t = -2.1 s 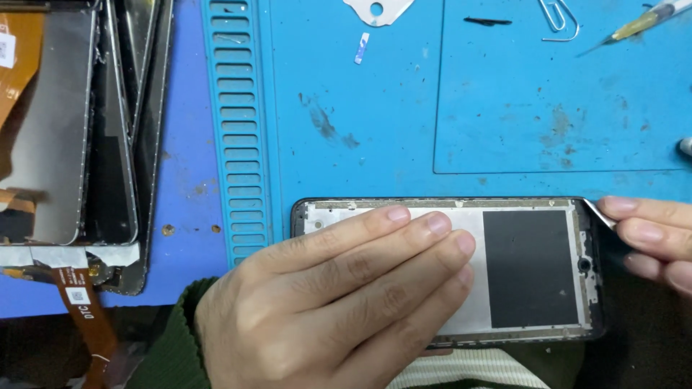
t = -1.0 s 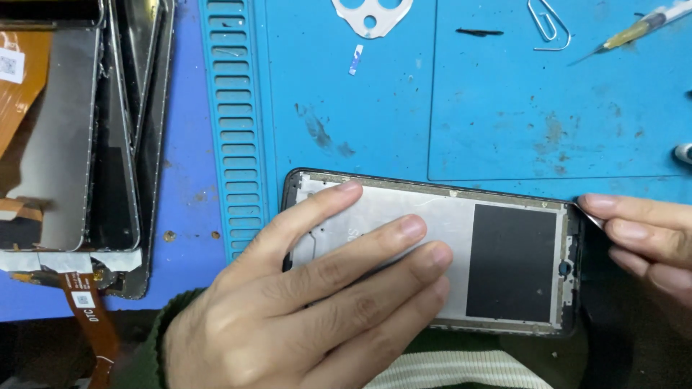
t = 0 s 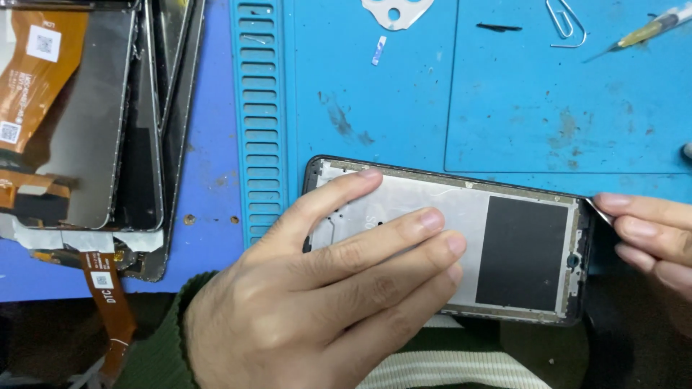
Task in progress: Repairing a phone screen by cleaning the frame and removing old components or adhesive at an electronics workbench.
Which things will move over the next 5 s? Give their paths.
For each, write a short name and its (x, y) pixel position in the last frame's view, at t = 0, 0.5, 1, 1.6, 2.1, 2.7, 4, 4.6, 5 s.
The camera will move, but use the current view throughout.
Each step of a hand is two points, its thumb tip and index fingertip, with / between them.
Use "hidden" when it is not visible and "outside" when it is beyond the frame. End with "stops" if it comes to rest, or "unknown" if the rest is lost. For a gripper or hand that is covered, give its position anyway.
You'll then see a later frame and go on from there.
metal scalpel: (603, 214) (583, 200) (602, 215) (606, 215) (596, 212) (590, 208) (567, 199) (569, 195) (545, 189)
left hand: (419, 353)/(459, 278) (410, 355)/(451, 279) (408, 349)/(451, 277) (410, 343)/(450, 277) (410, 326)/(452, 282) (403, 326)/(451, 279) (397, 305)/(448, 274) (405, 308)/(445, 274) (397, 297)/(441, 272)
right hand: (643, 254)/(613, 208) (631, 247)/(604, 197) (640, 239)/(609, 203) (641, 245)/(612, 204) (627, 239)/(603, 203) (605, 247)/(576, 197) (622, 249)/(590, 202) (612, 241)/(584, 193) (602, 241)/(568, 194)

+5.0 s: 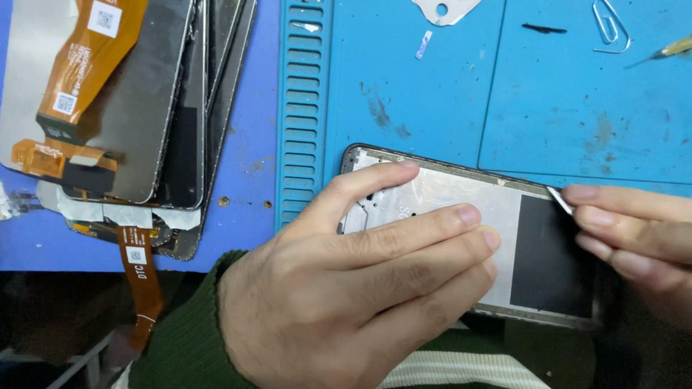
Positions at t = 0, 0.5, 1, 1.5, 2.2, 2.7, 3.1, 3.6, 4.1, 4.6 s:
black phone frame with silver plate: (504, 240) (501, 242) (496, 241) (499, 240) (488, 233) (483, 230) (483, 238) (485, 246) (472, 248) (469, 249)
metal scalpel: (564, 204) (566, 198) (568, 196) (575, 198) (553, 186) (555, 191) (543, 188) (538, 183) (523, 178) (522, 177)
left hand: (445, 292)/(480, 274) (444, 287)/(478, 273) (439, 282)/(472, 271) (448, 284)/(478, 274) (438, 276)/(468, 268) (435, 277)/(467, 269) (436, 281)/(461, 273) (432, 281)/(465, 273) (424, 283)/(460, 271) (415, 284)/(463, 271)
right hand: (620, 258)/(587, 210) (615, 251)/(582, 204) (620, 248)/(583, 196) (621, 243)/(582, 198) (608, 236)/(572, 187) (607, 241)/(574, 190) (600, 237)/(561, 191) (596, 236)/(560, 182) (583, 232)/(543, 184) (582, 232)/(546, 182)

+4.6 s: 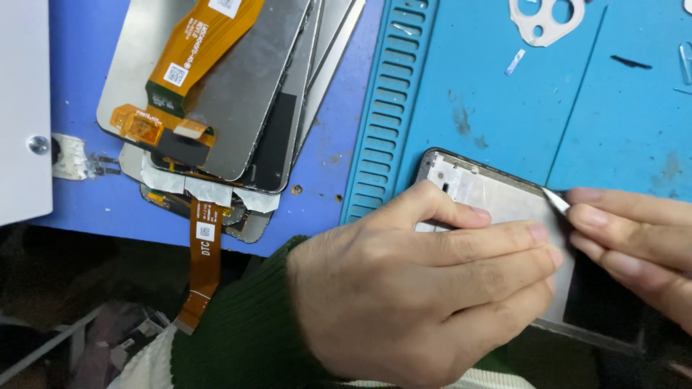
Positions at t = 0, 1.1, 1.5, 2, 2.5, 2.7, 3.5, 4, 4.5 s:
black phone frame with silver plate: (564, 261) (562, 266) (580, 288) (642, 334) (645, 339) (642, 330) (636, 328) stops
metal scalpel: (560, 203) (563, 196) (566, 207) (579, 242) (569, 234) (602, 245) (590, 246) (596, 249) (588, 238)
left hand: (515, 288)/(543, 283) (519, 291)/(539, 286) (532, 324)/(555, 306) (593, 378)/(610, 355) (585, 372)/(605, 352) (582, 367)/(607, 349) (578, 358)/(608, 349) (584, 364)/(608, 350) (568, 368)/(599, 350)
right hand: (616, 263)/(584, 210) (608, 255)/(577, 202) (620, 265)/(585, 214) (635, 304)/(598, 252) (634, 300)/(597, 252) (660, 312)/(623, 262) (628, 308)/(609, 260) (628, 306)/(609, 255) (639, 304)/(611, 250)

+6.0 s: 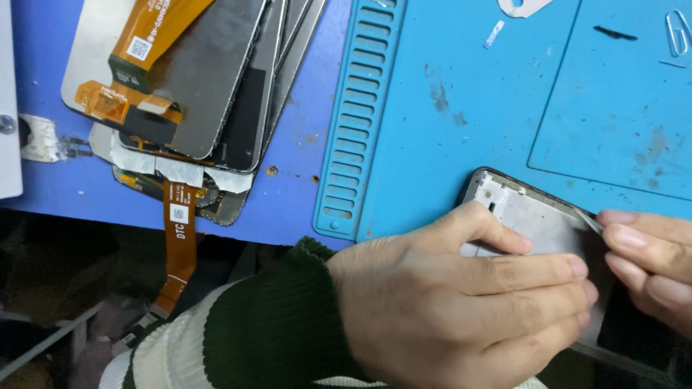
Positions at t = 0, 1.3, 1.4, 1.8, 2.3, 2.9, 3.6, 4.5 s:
metal scalpel: (592, 224) (579, 216) (581, 216) (587, 217) (582, 215) (585, 213) (575, 213) (569, 209)
left hand: (543, 332)/(578, 316) (542, 317)/(570, 309) (540, 316)/(572, 309) (542, 324)/(572, 314) (541, 327)/(572, 314) (545, 328)/(562, 319) (539, 319)/(570, 310) (548, 317)/(570, 308)
right hand: (631, 274)/(606, 229) (633, 281)/(603, 226) (634, 282)/(603, 225) (631, 275)/(603, 223) (624, 267)/(593, 219) (608, 273)/(577, 221) (601, 273)/(583, 220) (592, 259)/(565, 213)

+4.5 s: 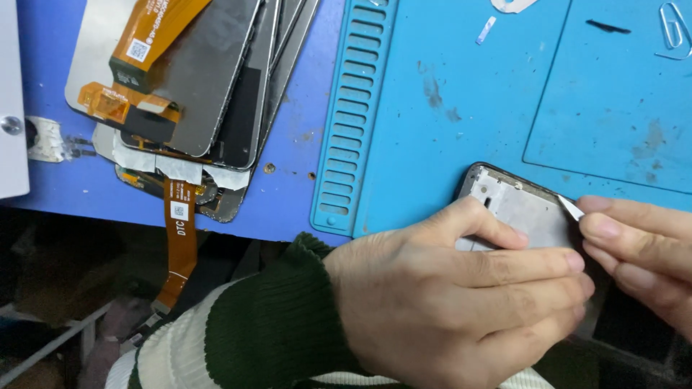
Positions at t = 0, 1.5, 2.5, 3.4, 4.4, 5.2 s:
black phone frame with silver plate: (598, 282) (589, 294) (594, 284) (592, 285) (598, 288) (577, 285)
metal scalpel: (574, 211) (561, 208) (584, 211) (576, 210) (573, 206) (564, 197)
left hand: (550, 317)/(573, 309) (542, 323)/(570, 306) (542, 324)/(569, 310) (542, 314)/(566, 307) (543, 352)/(558, 332) (539, 342)/(545, 327)
right hand: (598, 261)/(570, 215) (629, 268)/(585, 220) (629, 275)/(601, 220) (636, 272)/(608, 210) (594, 252)/(567, 208) (608, 255)/(573, 200)

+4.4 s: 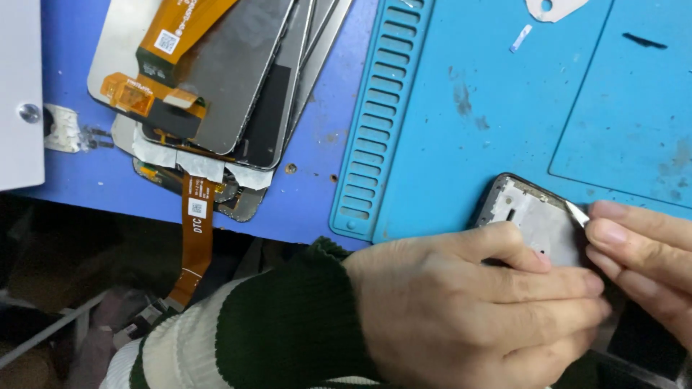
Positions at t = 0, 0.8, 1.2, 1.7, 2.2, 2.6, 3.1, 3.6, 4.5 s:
black phone frame with silver plate: (614, 297) (594, 294) (590, 298) (593, 303) (592, 306) (587, 313) (584, 303) (577, 287) (537, 249)
metal scalpel: (581, 217) (571, 208) (553, 203) (557, 205) (554, 207) (538, 195) (566, 195) (584, 195) (551, 220)
left hand: (561, 359)/(571, 340) (557, 348)/(558, 335) (546, 332)/(557, 332) (557, 351)/(572, 333) (551, 345)/(567, 336) (541, 332)/(558, 330) (547, 345)/(549, 330) (532, 334)/(553, 320) (542, 343)/(552, 338)
right hand: (600, 264)/(574, 219) (614, 267)/(580, 212) (606, 264)/(578, 213) (615, 268)/(581, 220) (601, 270)/(579, 220) (594, 256)/(559, 206) unknown

